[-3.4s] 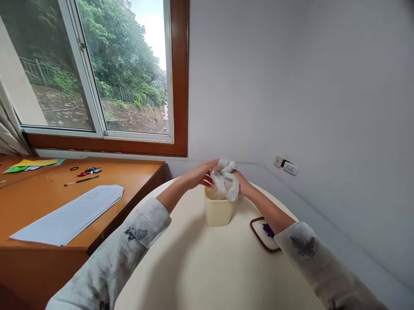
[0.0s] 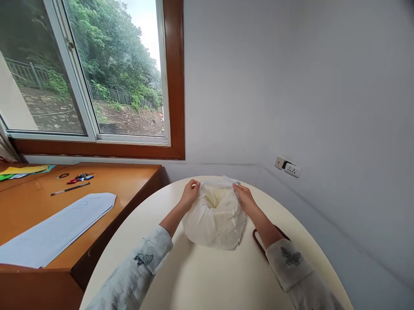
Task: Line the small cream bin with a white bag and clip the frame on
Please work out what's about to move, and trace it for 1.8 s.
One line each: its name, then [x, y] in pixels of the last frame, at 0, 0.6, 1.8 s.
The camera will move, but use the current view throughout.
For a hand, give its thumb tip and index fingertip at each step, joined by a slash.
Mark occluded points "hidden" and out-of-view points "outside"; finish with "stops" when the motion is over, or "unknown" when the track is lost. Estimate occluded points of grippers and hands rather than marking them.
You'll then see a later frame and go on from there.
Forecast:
white plastic liner bag: [215, 215] [213, 237] [220, 246]
small cream bin: [216, 211] [216, 225] [222, 240]
left hand: [202, 181]/[200, 186] [208, 210]/[204, 213] [212, 249]/[211, 254]

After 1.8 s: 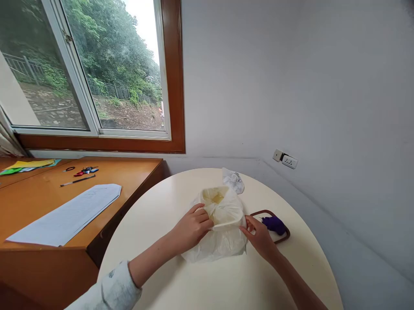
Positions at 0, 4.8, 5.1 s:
left hand: [210, 226]/[209, 231] [213, 246]/[213, 250] [219, 250]/[216, 247]

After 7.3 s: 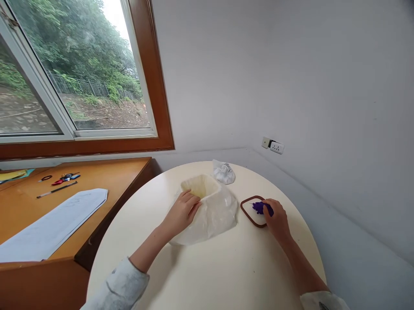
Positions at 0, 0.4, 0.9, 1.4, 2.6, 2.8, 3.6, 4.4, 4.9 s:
brown square clip frame: [257, 211] [257, 211] [254, 210] [254, 209] [256, 208] [256, 208] [258, 195] [246, 194] [215, 212]
left hand: [199, 203]/[201, 206] [194, 199]/[195, 193] [189, 210]/[183, 192] [192, 216]/[185, 197] [193, 217]/[186, 199] [193, 218]/[186, 199] [193, 218]/[185, 198] [178, 212]/[175, 204] [186, 219]/[190, 218]
right hand: [266, 207]/[263, 203] [266, 209]/[268, 212] [263, 210]/[267, 213] [261, 209]/[268, 215] [252, 218]/[255, 218] [251, 219]/[255, 222] [257, 213]/[259, 216] [251, 219]/[250, 216] [230, 238]/[224, 233]

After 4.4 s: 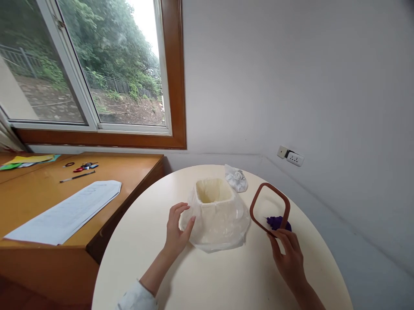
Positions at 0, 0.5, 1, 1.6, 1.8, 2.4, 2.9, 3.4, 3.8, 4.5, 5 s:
brown square clip frame: [270, 209] [235, 225] [227, 228] [229, 227] [227, 228] [228, 253] [223, 236] [220, 191] [216, 185] [215, 189] [214, 189]
left hand: [192, 217]/[190, 209] [201, 227]/[205, 227] [207, 228]/[207, 238] [208, 230]/[210, 237] [206, 228]/[208, 234] [207, 230]/[211, 238] [197, 225]/[198, 213] [203, 194]/[198, 174] [205, 182]/[198, 172] [205, 187]/[198, 178] [202, 189]/[198, 179]
right hand: [271, 237]/[270, 233] [246, 255]/[241, 249] [242, 257]/[235, 251] [241, 255]/[236, 255] [247, 254]/[243, 254] [244, 235]/[236, 222] [242, 220]/[236, 203] [236, 181]/[232, 173] [230, 180]/[224, 179] [231, 181]/[224, 185] [230, 181]/[226, 188]

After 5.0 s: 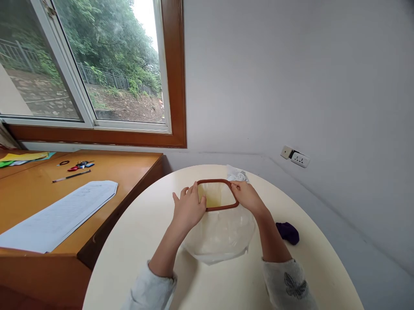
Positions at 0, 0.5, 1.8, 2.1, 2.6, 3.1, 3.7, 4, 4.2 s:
brown square clip frame: [217, 195] [217, 194] [216, 195] [216, 195] [216, 195] [217, 197] [233, 201] stops
left hand: [203, 195]/[198, 183] [203, 194]/[197, 182] [201, 197]/[197, 183] [201, 198]/[197, 184] [201, 199]/[197, 184] [200, 199]/[201, 182] [213, 185]/[214, 180] [206, 199]/[201, 192] [217, 211]/[210, 202]
right hand: [234, 185]/[229, 193] [230, 184]/[229, 184] [229, 184]/[228, 185] [230, 184]/[228, 184] [230, 184]/[229, 185] [237, 192]/[236, 195] [285, 222]/[277, 215] [292, 237]/[286, 226] [293, 232]/[289, 228]

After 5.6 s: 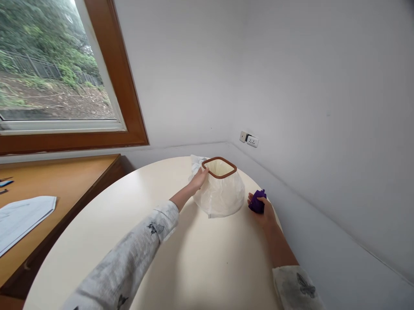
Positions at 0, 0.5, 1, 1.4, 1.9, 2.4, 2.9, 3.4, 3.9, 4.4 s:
purple folded cloth: [257, 201] [253, 208] [248, 214] [249, 219] stops
left hand: [209, 167]/[207, 167] [203, 174]/[198, 175] unknown
right hand: [258, 199]/[253, 195] [256, 203]/[254, 196] [250, 210]/[254, 199] [254, 206]/[257, 195] [181, 246]/[177, 224] unknown

